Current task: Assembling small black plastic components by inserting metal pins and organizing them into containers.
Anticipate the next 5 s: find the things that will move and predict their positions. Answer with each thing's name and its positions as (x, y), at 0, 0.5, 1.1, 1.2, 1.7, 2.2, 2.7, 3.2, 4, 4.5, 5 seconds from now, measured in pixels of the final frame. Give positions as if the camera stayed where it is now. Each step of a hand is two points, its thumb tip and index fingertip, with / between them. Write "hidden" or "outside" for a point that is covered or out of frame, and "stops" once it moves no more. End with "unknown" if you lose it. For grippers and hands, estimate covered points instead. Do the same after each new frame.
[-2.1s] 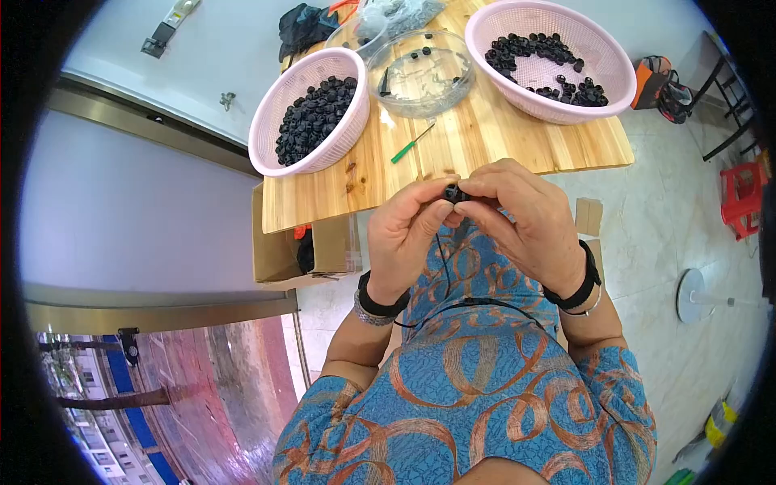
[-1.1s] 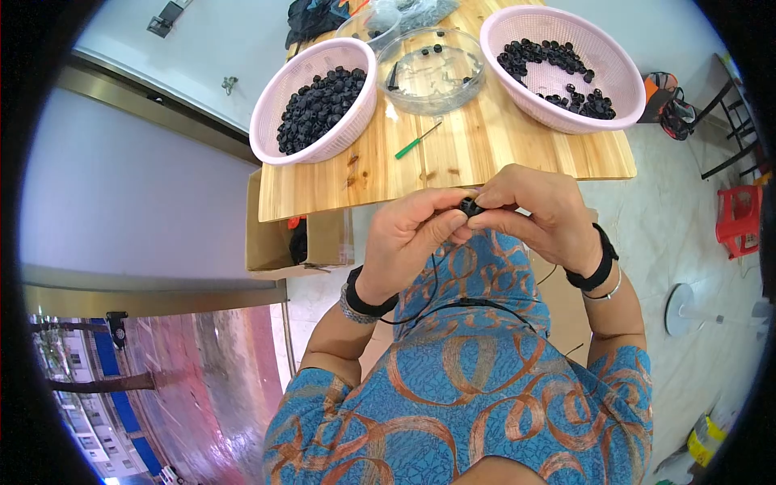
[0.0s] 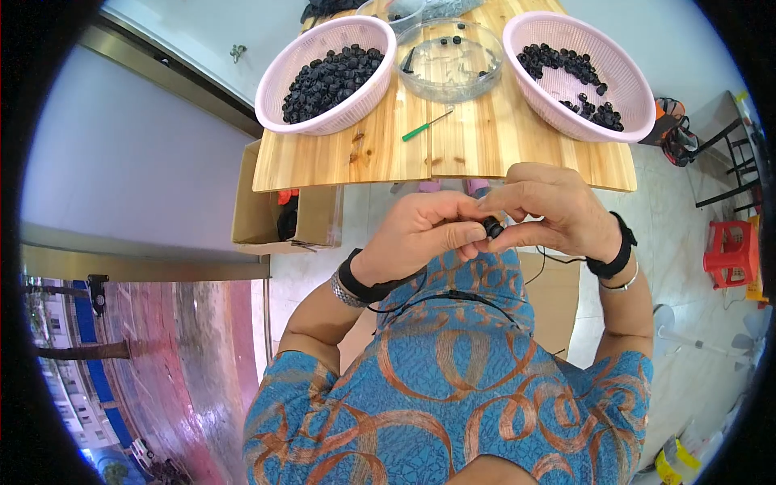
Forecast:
small black plastic component: (492, 227) (492, 244) (470, 193) (471, 195) (477, 208) (482, 218) (475, 197) hidden hidden hidden hidden
left hand: (476, 228)/(492, 215) (480, 238)/(489, 237) (450, 192)/(468, 186) (451, 194)/(470, 188) (463, 207)/(478, 202) (466, 215)/(481, 212) (457, 197)/(477, 192) (286, 83)/(293, 64) (435, 13)/(439, 14) (384, 35)/(378, 33) (391, 41)/(388, 40)
right hand: (505, 240)/(492, 199) (494, 266)/(496, 234) (478, 213)/(471, 180) (478, 211)/(472, 182) (495, 223)/(489, 202) (493, 232)/(475, 203) (495, 217)/(480, 182) (498, 194)/(493, 176) (497, 181)/(493, 173) stops

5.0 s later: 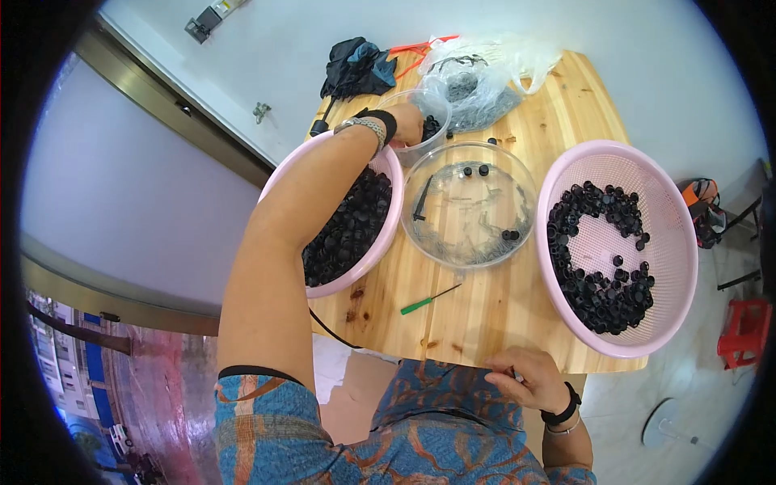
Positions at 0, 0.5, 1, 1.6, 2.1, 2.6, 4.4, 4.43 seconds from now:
small black plastic cap: hidden hidden hidden (372, 380) (358, 372) (361, 373) (455, 378) (454, 379)
left hand: (411, 146)/(408, 143) (416, 143)/(418, 141) (413, 89)/(419, 80) (366, 388)/(373, 374) (350, 378)/(354, 362) (353, 380)/(357, 363) (439, 381)/(450, 366) (438, 381)/(450, 366)
right hand: (489, 380)/(491, 365) (490, 374)/(492, 361) (490, 367)/(489, 349) (449, 187)/(452, 187) (453, 180)/(450, 180) (460, 192)/(463, 183) (538, 385)/(543, 366) (558, 371)/(563, 351)

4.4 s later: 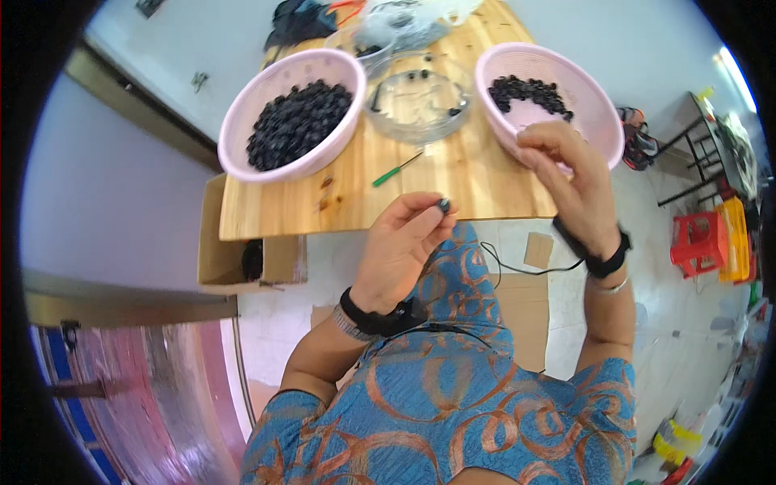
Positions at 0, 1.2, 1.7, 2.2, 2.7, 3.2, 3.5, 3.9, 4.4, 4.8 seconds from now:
small black plastic cap: (444, 206) (432, 193) (434, 206) (448, 216) (464, 221) (478, 226) (485, 227) (484, 227) (489, 230) (501, 217)
small black plastic housing: hidden (509, 120) (438, 221) hidden hidden hidden hidden hidden hidden (444, 214)
small metal pin: (444, 202) (432, 189) (434, 201) (448, 214) (465, 220) (478, 226) (486, 225) (484, 227) (490, 229) (502, 215)
left hand: (430, 212)/(436, 196) (422, 200)/(426, 180) (423, 216)/(433, 195) (438, 228)/(443, 207) (454, 235)/(456, 215) (464, 237)/(464, 221) (471, 237)/(471, 222) (472, 237)/(473, 220) (471, 239)/(474, 225) (432, 220)/(441, 202)
right hand: (532, 155)/(529, 140) (522, 119)/(522, 119) (453, 226)/(453, 211) (458, 229)/(458, 211) (472, 232)/(469, 214) (486, 232)/(480, 216) (495, 229)/(487, 215) (482, 238)/(482, 218) (491, 240)/(491, 221) (504, 228)/(502, 208)

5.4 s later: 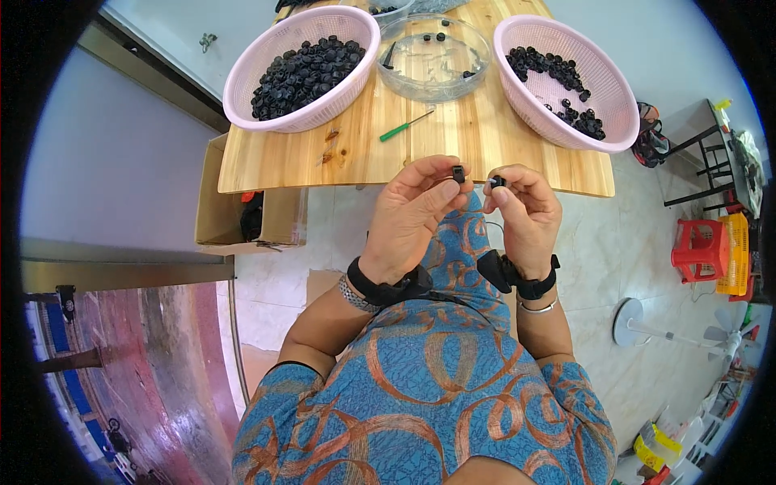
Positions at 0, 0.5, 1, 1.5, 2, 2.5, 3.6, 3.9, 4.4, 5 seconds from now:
small black plastic cap: (497, 182) (478, 185) (467, 178) (471, 178) (466, 180) (458, 193) (464, 223) (463, 223) (379, 144) hidden
small black plastic housing: (458, 175) (455, 175) (449, 171) (455, 173) (461, 179) (456, 192) (462, 223) (460, 223) (379, 144) hidden
small metal pin: (491, 181) (471, 179) hidden hidden hidden hidden hidden hidden hidden hidden
left hand: (448, 186)/(452, 161) (441, 183)/(452, 158) (437, 181)/(446, 158) (441, 183)/(452, 160) (449, 188)/(457, 165) (443, 199)/(454, 178) (447, 218)/(460, 208) (447, 217)/(461, 207) (368, 149)/(380, 128) (296, 8)/outside
right hand: (496, 192)/(501, 171) (477, 194)/(484, 174) (469, 192)/(477, 174) (474, 192)/(482, 177) (473, 198)/(485, 182) (469, 208)/(482, 197) (467, 238)/(471, 210) (466, 239)/(471, 210) (462, 204)/(466, 185) (462, 185)/(465, 173)

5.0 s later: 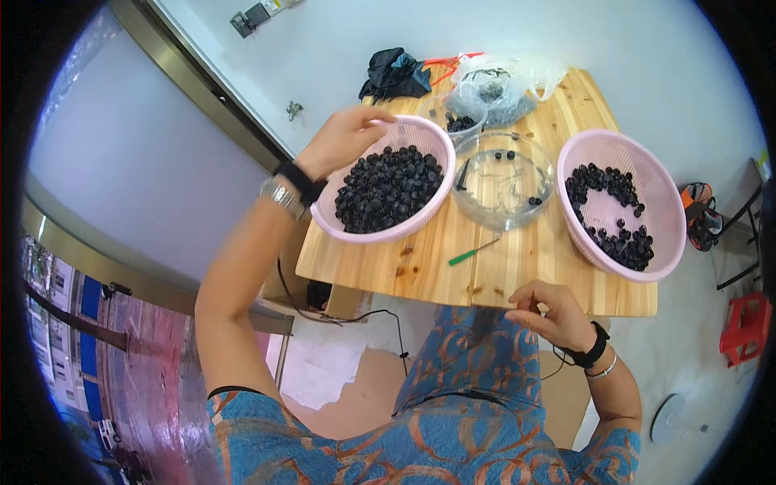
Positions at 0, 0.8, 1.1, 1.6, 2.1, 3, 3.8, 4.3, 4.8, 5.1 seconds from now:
small black plastic cap: hidden hidden hidden hidden (438, 123) (441, 283) (450, 253) (473, 297) (498, 310) (499, 306)
small metal pin: hidden hidden hidden hidden hidden hidden (475, 236) (477, 295) (492, 302) (500, 306)
left hand: (379, 125)/(388, 113) (451, 132)/(448, 132) (449, 139)/(450, 138) (453, 121)/(445, 120) (430, 133)/(444, 120) (437, 286)/(445, 276) (440, 257)/(449, 247) (462, 303)/(474, 282) (484, 311)/(497, 294) (483, 302)/(498, 290)
right hand: (512, 317)/(517, 305) (526, 322)/(534, 312) (527, 325)/(533, 313) (529, 326)/(537, 314) (514, 190)/(522, 186) (508, 186)/(509, 179) (488, 234)/(484, 228) (490, 303)/(488, 291) (513, 320)/(513, 311) (511, 318)/(513, 304)

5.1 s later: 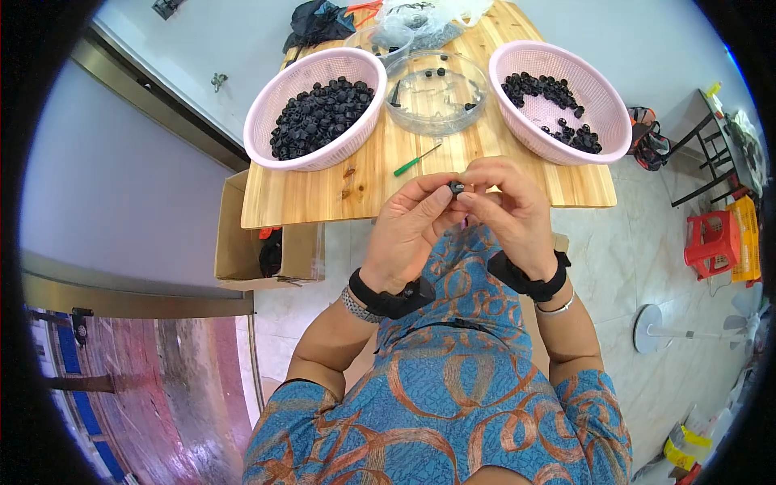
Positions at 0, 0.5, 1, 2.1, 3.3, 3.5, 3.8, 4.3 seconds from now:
small black plastic cap: (456, 189) (425, 186) hidden (431, 175) (442, 192) (451, 199) (469, 206) (487, 198)
small black plastic housing: hidden hidden hidden (438, 182) (445, 208) (450, 216) (463, 225) (477, 221)
small metal pin: (457, 189) (426, 183) hidden hidden (443, 190) (452, 197) (469, 204) (487, 198)
left hand: (438, 189)/(451, 176) (411, 190)/(422, 179) unknown
right hand: (472, 198)/(470, 181) (515, 90)/(514, 88) (537, 107)/(540, 106) (444, 195)/(447, 171) (457, 202)/(452, 182) (461, 210)/(455, 188) (474, 217)/(467, 194) (487, 207)/(485, 188)

